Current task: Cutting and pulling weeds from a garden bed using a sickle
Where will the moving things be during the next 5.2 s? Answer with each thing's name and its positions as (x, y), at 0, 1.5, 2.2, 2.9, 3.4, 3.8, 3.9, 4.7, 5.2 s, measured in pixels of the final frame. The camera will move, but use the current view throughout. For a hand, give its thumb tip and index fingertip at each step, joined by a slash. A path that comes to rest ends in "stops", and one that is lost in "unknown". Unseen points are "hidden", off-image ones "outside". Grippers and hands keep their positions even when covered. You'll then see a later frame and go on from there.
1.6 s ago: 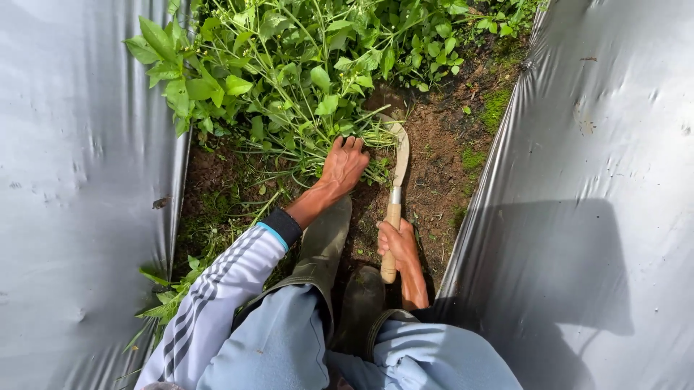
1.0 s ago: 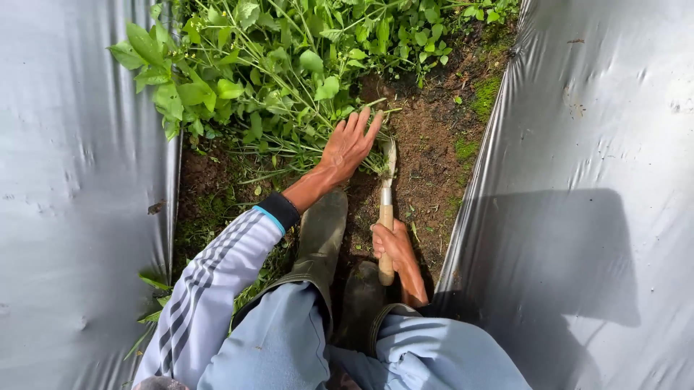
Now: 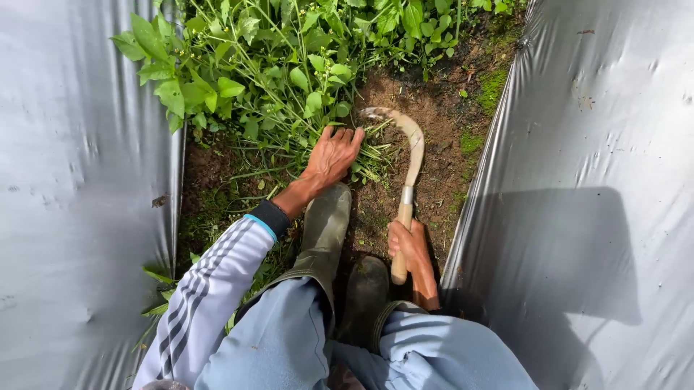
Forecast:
curved sickle with wooden handle: (409, 187) (427, 143) (429, 144) (440, 128) (426, 129) (413, 122) (409, 131) (402, 147) (427, 135)
bunch of flowering weeds and grass: (276, 108) (230, 132) (229, 137) (228, 134) (229, 134) (230, 138) stops
left hand: (341, 148)/(356, 132) (307, 188)/(299, 167) (308, 184)/(303, 159) (306, 162)/(306, 161) (305, 159)/(305, 159) (305, 160)/(304, 160) (307, 161)/(305, 161) (311, 170)/(305, 160) (311, 170)/(306, 161)
right hand: (390, 221)/(390, 223) (405, 177)/(406, 178) (398, 179)/(397, 181) (397, 165)/(396, 165) (390, 164)/(390, 166) (390, 160)/(391, 163) (388, 167)/(390, 169) (389, 180)/(389, 180) (389, 175)/(389, 175)

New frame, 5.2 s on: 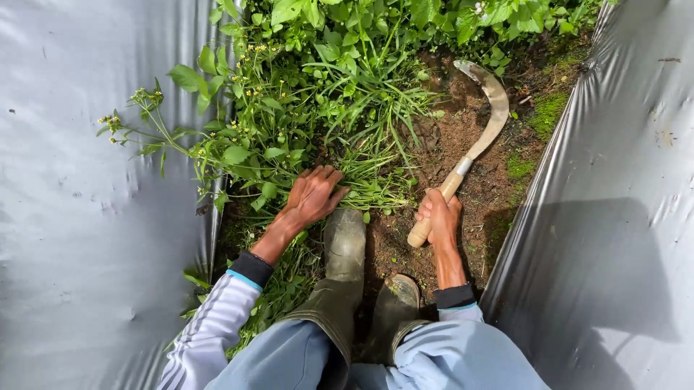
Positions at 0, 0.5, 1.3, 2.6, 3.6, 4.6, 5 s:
curved sickle with wooden handle: (467, 160) (459, 171) (423, 180) (436, 166) (444, 156) (451, 141) (434, 141)
right hand: (425, 199)/(425, 198) (421, 207)/(421, 207) (412, 219)/(414, 219) (415, 212)/(415, 213) (451, 178)/(430, 194) (440, 166)/(423, 185) (437, 163)/(422, 184)

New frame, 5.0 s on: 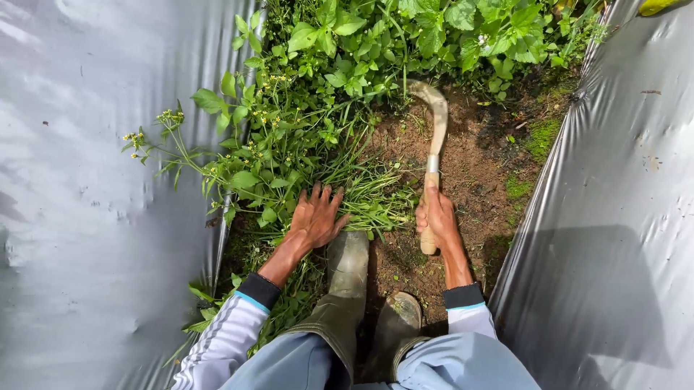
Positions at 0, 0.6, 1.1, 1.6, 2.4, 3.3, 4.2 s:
curved sickle with wooden handle: (434, 160) (418, 169) (442, 153) (434, 157) (406, 216) (407, 192) (401, 212)
bunch of flowering weeds and grass: (273, 182) (274, 181) (274, 178) (274, 180) (288, 168) (263, 265) (253, 264)
left hand: (349, 217)/(339, 190) (349, 217)/(339, 190) (350, 216)/(339, 190) (350, 217)/(340, 190) (358, 214)/(384, 152) (328, 247)/(316, 223) (334, 245)/(334, 213)
right hand: (436, 182)/(422, 201) (431, 188)/(420, 209) (431, 184)/(419, 202) (429, 187)/(419, 205) (418, 240)/(414, 262) (419, 213)/(409, 235) (417, 229)/(419, 252)

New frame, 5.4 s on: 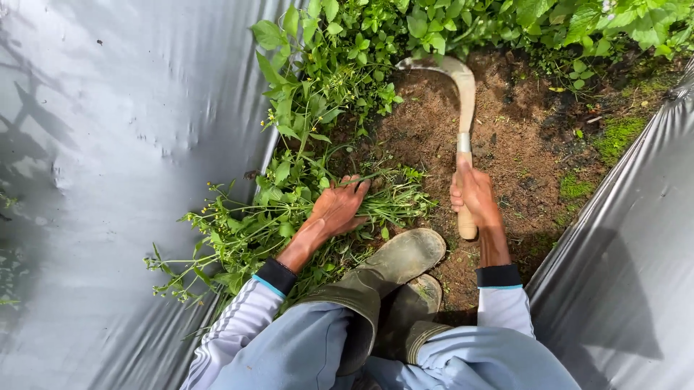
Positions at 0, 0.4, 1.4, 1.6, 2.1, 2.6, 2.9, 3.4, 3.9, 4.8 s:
curved sickle with wooden handle: (464, 138) (443, 145) (431, 138) (436, 126) (435, 152) (451, 135) (432, 150) (447, 142) (427, 163) (427, 175)
right hand: (465, 160)/(454, 183) (449, 164)/(444, 188) (438, 154)/(428, 177) (434, 150)/(424, 173) (440, 167)/(433, 191) (443, 160)/(434, 184) (437, 167)/(434, 191) (447, 163)/(440, 187) (435, 176)/(436, 199) (439, 186)/(440, 208)

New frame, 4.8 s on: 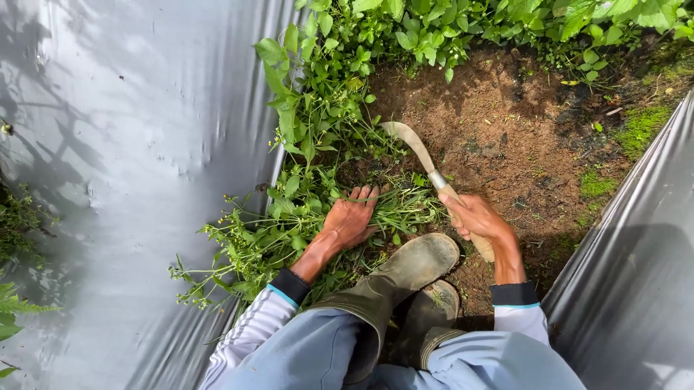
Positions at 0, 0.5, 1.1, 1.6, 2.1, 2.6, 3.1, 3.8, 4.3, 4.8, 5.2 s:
curved sickle with wooden handle: (435, 178) (428, 192) (502, 163) (473, 170) (437, 184) (457, 155) (435, 136) (427, 132) (426, 136) (415, 149) (418, 137)
clump of broad-leaved weeds: (291, 89) (291, 89) (291, 89) (291, 89) (291, 89) (291, 89) (290, 120) (284, 126) (278, 110) (278, 119) (278, 129)
left hand: (376, 232)/(375, 191) (385, 231)/(379, 188) (358, 199)/(364, 193) (357, 202)/(365, 195) (353, 205)/(364, 194) (365, 112)/(382, 81) (335, 109)/(329, 102) (329, 117)/(326, 108) (325, 126)/(321, 119) (318, 126)/(312, 101) (314, 121)/(305, 115)
right hand: (448, 189)/(450, 211) (440, 214)/(446, 229) (491, 191)/(476, 211) (474, 191)/(467, 216) (452, 197)/(454, 219) (457, 180)/(449, 198) (433, 157)/(424, 177) (421, 163)/(418, 181) (414, 168)/(410, 188) (409, 176)/(407, 193) (405, 168)/(405, 187)

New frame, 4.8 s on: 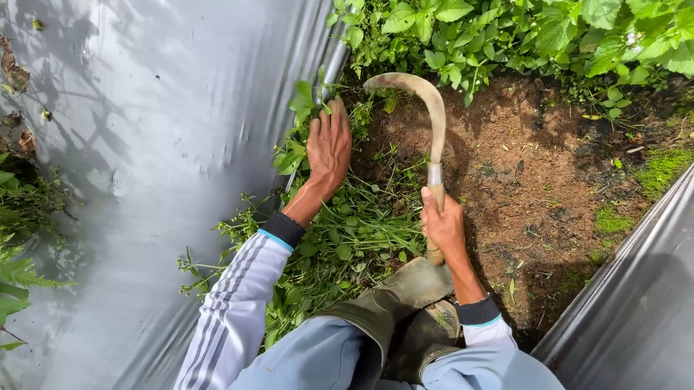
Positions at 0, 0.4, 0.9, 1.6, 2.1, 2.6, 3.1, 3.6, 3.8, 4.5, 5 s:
curved sickle with wooden handle: (435, 166) (439, 154) (437, 163) (451, 157) (434, 149) (431, 162) (453, 154) (478, 160) (452, 170) (470, 173) (483, 164)
clump of broad-leaved weeds: (304, 125) (302, 134) (314, 147) (310, 129) (304, 144) (314, 159) (316, 166) (308, 177) (310, 179) (321, 163) (320, 153)
left hand: (341, 134)/(338, 110) (337, 129)/(328, 122) (352, 149)/(347, 149) (341, 104)/(333, 95) (342, 117)/(338, 113) (352, 145)/(355, 143) (355, 159)/(360, 151) (345, 176)/(351, 171) (342, 182)/(348, 179) (367, 160)/(372, 157) (367, 142)/(367, 146)
right hand: (426, 191)/(423, 208) (424, 183)/(421, 202) (425, 190)/(424, 207) (438, 184)/(436, 193) (425, 172)/(431, 191) (433, 190)/(442, 204) (447, 181)/(451, 193) (455, 198)/(453, 201) (456, 202)/(455, 205) (455, 207)/(455, 215) (463, 203)/(462, 207)

